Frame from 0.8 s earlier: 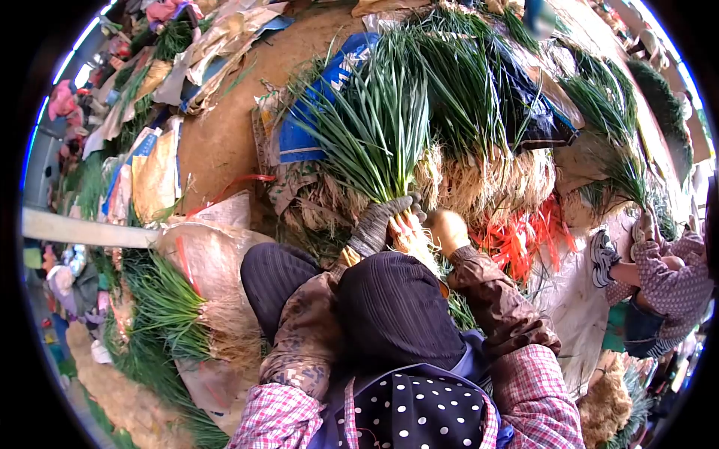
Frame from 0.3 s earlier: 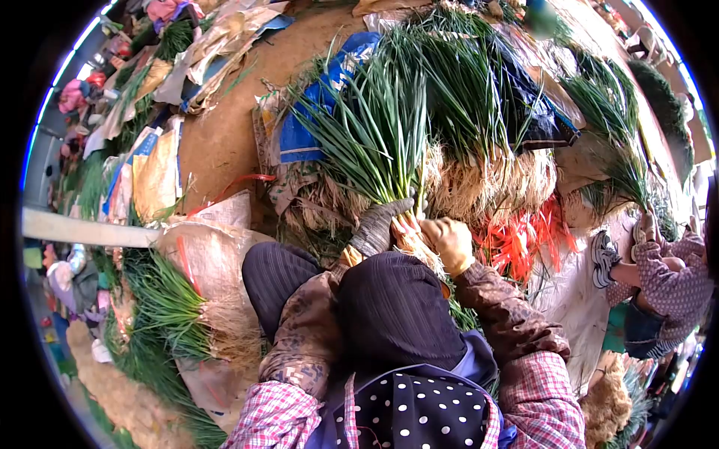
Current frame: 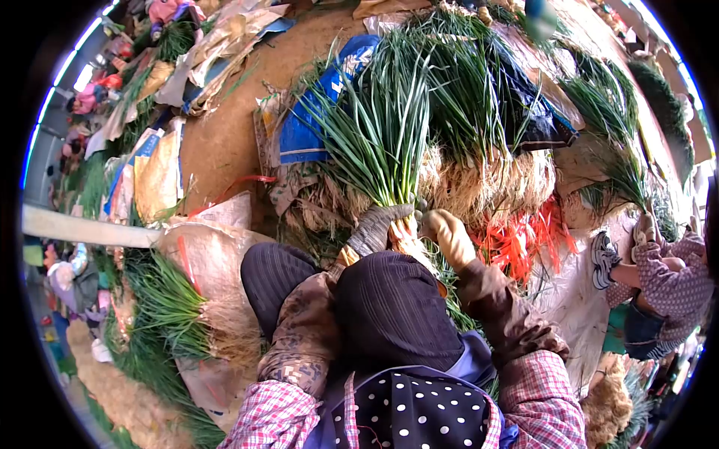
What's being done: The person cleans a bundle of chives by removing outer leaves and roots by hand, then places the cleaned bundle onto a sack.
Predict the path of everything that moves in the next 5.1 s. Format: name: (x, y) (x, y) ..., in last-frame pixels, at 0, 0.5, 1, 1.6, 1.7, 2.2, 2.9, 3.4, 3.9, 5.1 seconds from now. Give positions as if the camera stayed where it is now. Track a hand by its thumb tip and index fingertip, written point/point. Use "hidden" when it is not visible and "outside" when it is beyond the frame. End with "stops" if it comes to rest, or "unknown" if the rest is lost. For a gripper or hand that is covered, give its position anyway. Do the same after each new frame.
bundle of green chives: (382, 152) (388, 151) (413, 157) (418, 148) (423, 149) (407, 146) (405, 155) (386, 141) (378, 147) (311, 133)
left hand: (411, 208)/(419, 205) (408, 207)/(414, 199) (424, 225)/(429, 220) (431, 216)/(437, 209) (435, 216)/(441, 205) (436, 208)/(439, 199) (436, 215)/(437, 214) (420, 197)/(431, 194) (419, 196)/(429, 197) (374, 182)/(374, 186)
right hand: (432, 215)/(421, 218) (413, 176)/(406, 177) (422, 225)/(424, 224) (429, 189)/(429, 184) (434, 209)/(434, 200) (480, 154)/(487, 156) (445, 199)/(438, 199) (448, 230)/(441, 227) (416, 215)/(420, 182) (323, 160)/(335, 153)

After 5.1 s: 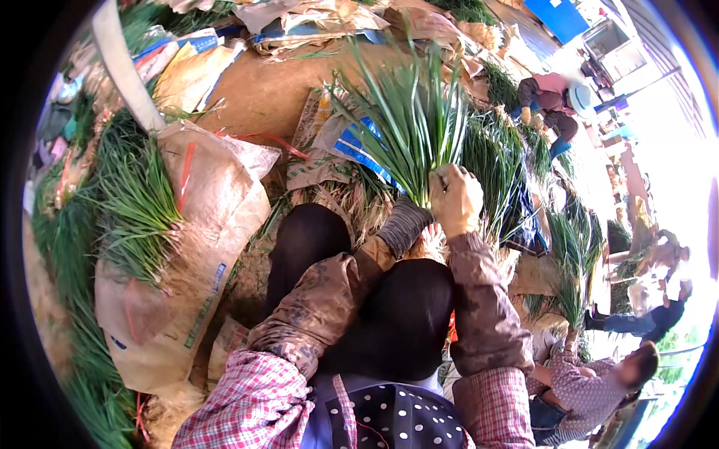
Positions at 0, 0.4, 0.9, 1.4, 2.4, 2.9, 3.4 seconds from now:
bundle of green chives: (418, 152) (403, 156) (389, 172) (287, 135) (100, 184) (126, 232) (129, 235)
left hand: (439, 212)/(436, 214) (433, 200)/(429, 204) (397, 184)/(407, 189) (336, 182)/(341, 182) (126, 224)/(128, 214) (139, 263)/(140, 264) (162, 274)/(143, 287)
right hand: (435, 178)/(443, 179) (456, 291)/(463, 285) (387, 221)/(406, 175) (347, 281)/(340, 269) (350, 284)/(353, 267) (348, 287)/(347, 272) (346, 290)/(343, 277)

